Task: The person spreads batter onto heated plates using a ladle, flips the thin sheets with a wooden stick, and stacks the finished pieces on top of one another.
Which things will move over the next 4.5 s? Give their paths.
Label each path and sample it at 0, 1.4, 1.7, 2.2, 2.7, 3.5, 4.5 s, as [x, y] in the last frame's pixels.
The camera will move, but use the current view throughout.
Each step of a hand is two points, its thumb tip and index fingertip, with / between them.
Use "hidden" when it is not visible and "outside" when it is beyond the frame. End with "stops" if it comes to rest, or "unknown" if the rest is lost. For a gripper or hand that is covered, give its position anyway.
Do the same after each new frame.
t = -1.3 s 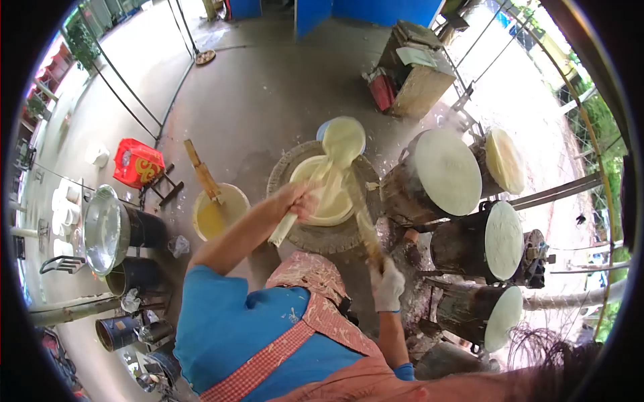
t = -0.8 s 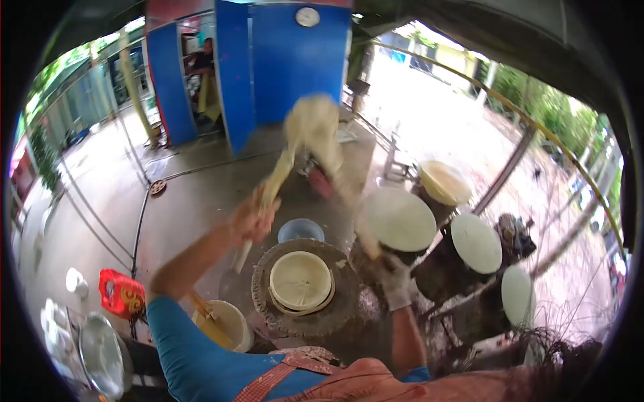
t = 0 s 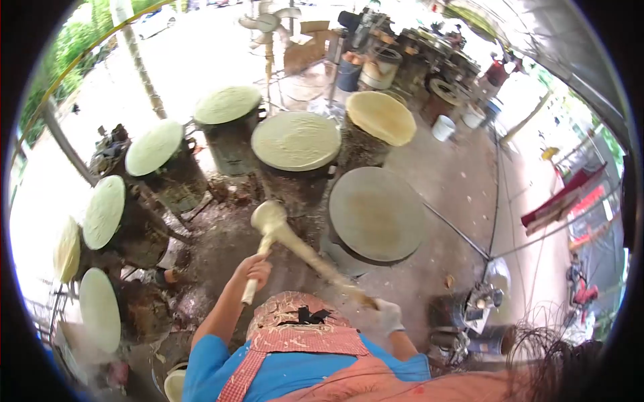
metal ladle with batter-coated handle: [265, 244] [308, 199] [308, 198] [301, 207] [265, 233] [255, 247] [228, 223]
flat wooden stick: [322, 266] [385, 213] [394, 221] [388, 220] [407, 215] [390, 233] [369, 256]
left hand: [262, 252]/[254, 261] [290, 217]/[299, 200] [292, 217]/[298, 202] [288, 233]/[292, 211] [269, 259]/[265, 238] [259, 270]/[254, 257] [213, 235]/[225, 232]
right hand: [365, 306]/[369, 300] [379, 234]/[382, 235] [385, 242]/[387, 242] [400, 241]/[396, 240] [415, 229]/[411, 231] [412, 242]/[407, 241] [345, 283]/[347, 286]

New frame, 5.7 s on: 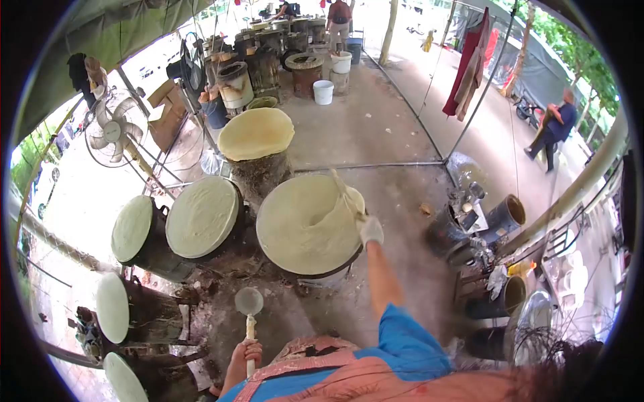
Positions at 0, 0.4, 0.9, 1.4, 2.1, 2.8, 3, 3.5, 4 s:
metal ladle with batter-coated handle: [251, 328] [227, 326] [222, 314] [260, 255] [211, 297] outside outside outside outside
flat wooden stick: [347, 197] [357, 243] [348, 234] [358, 244] [244, 257] [139, 350] [139, 360] outside outside
thin round batter sheet: [123, 378] [123, 378] [123, 378] [123, 378] [123, 378] [123, 378] [123, 378] [123, 378] [126, 391]
left hand: [251, 341]/[251, 338] [228, 339]/[225, 346] [221, 325]/[217, 333] [269, 267]/[266, 272] [214, 305]/[215, 307] outside outside outside outside
right hand: [360, 223]/[364, 224] [350, 259]/[352, 258] [355, 249]/[358, 247] [364, 284]/[368, 282] [275, 302]/[279, 290] [158, 341]/[161, 334] [152, 350]/[153, 343] [144, 374]/[138, 371] [121, 382]/[120, 383]

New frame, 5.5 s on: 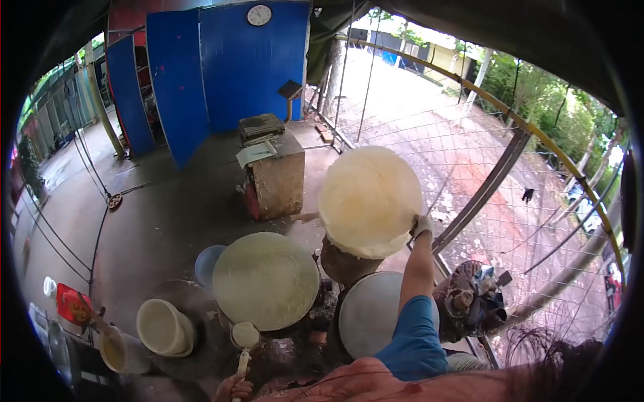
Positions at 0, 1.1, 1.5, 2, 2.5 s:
metal ladle with batter-coated handle: [243, 360] [240, 384] [258, 392] [276, 388] [267, 385]
flat wooden stick: [360, 217] [191, 396] [244, 401] [262, 396] [246, 389]
thin round batter sheet: [370, 201] [369, 221] stops
brown oiling pad: [458, 300] [458, 300] [458, 300] [459, 323] [432, 353]
left hand: [241, 371]/[243, 372] [231, 401]/[244, 399] outside/[262, 399] outside/[279, 399] [251, 398]/[268, 395]
right hand: [415, 215]/[415, 218] outside/[229, 397] [435, 311]/[447, 307] [454, 323]/[465, 317] [433, 348]/[445, 346]

